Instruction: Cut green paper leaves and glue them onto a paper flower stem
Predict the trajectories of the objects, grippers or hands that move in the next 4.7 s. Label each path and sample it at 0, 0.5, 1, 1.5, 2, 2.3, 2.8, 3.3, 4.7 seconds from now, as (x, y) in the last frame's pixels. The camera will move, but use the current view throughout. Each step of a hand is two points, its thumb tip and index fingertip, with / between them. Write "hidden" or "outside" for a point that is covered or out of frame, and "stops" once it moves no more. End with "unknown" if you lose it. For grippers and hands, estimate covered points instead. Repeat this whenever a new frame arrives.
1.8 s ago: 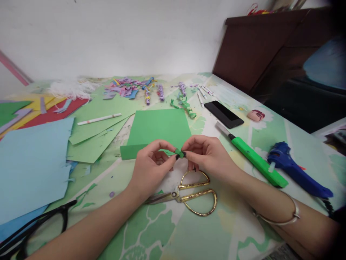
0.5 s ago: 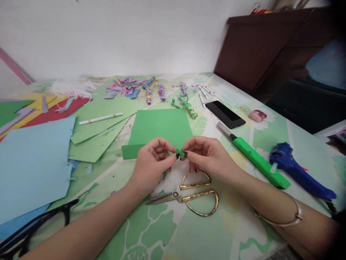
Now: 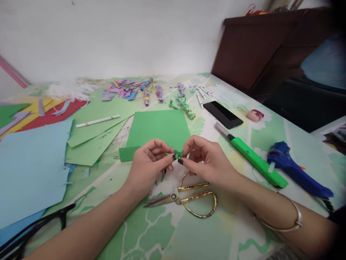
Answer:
left hand: (179, 156)/(169, 152) (175, 156)/(172, 154) (174, 158)/(174, 155) (178, 156)/(174, 158) (179, 160)/(172, 158) (175, 157)/(172, 157) (176, 154)/(172, 162) (175, 158)/(172, 161) (179, 162)/(175, 159)
right hand: (183, 162)/(186, 157) (182, 161)/(186, 155) (180, 160)/(181, 158) (183, 163)/(178, 164) (185, 168)/(177, 167) (186, 166)/(178, 166) (186, 165)/(177, 163) (206, 161)/(196, 160) unknown

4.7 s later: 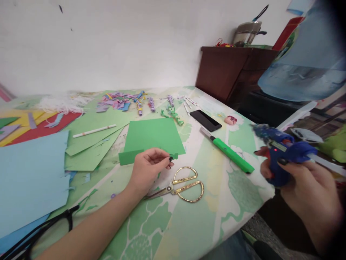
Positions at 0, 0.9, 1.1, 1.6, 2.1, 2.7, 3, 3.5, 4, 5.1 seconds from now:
blue hot glue gun: hidden (212, 183) (211, 184) (212, 184) (213, 185) (213, 186) (227, 188) (255, 156) (254, 161) (254, 161)

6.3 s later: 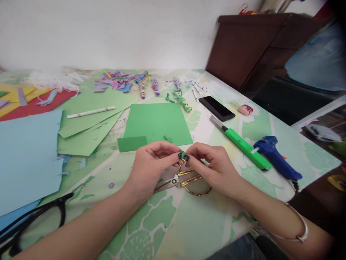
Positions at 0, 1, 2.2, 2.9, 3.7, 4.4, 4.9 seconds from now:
right hand: (189, 158)/(185, 164) (189, 157)/(187, 163) (186, 161)/(182, 152) (188, 154)/(183, 150) (186, 156)/(185, 153) (184, 157)/(186, 162) (188, 158)/(186, 163)

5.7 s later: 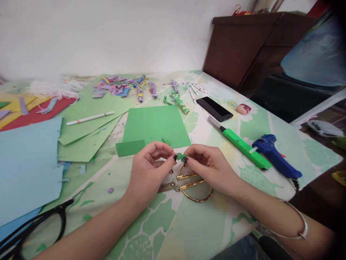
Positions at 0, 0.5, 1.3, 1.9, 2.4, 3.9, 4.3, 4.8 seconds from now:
left hand: (179, 156)/(172, 154) (179, 156)/(172, 154) (180, 158)/(176, 157) (179, 161)/(180, 158) (179, 160)/(177, 156) stops

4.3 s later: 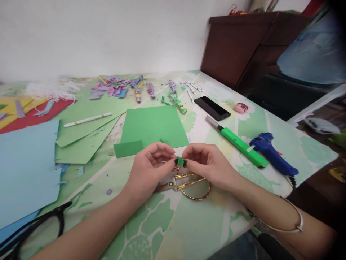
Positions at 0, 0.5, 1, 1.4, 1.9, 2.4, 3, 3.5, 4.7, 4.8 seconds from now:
right hand: (184, 164)/(183, 164) (184, 163)/(183, 162) (184, 160)/(187, 156) (182, 160)/(183, 159) (181, 162)/(183, 158) stops

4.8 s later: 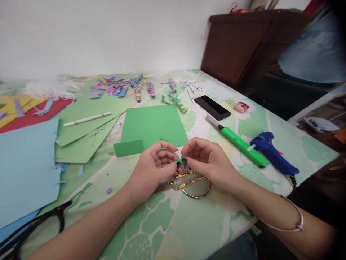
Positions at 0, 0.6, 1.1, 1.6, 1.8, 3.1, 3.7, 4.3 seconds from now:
left hand: (181, 164)/(177, 153) (182, 161)/(175, 152) (181, 159)/(175, 154) (182, 163)/(177, 159) (182, 164)/(178, 160) (182, 161)/(178, 159) (182, 160)/(178, 158) (179, 156)/(178, 154)
right hand: (181, 162)/(185, 156) (184, 157)/(185, 153) (185, 153)/(184, 152) (184, 157)/(184, 155) (185, 158)/(184, 155) (184, 162)/(185, 156) stops

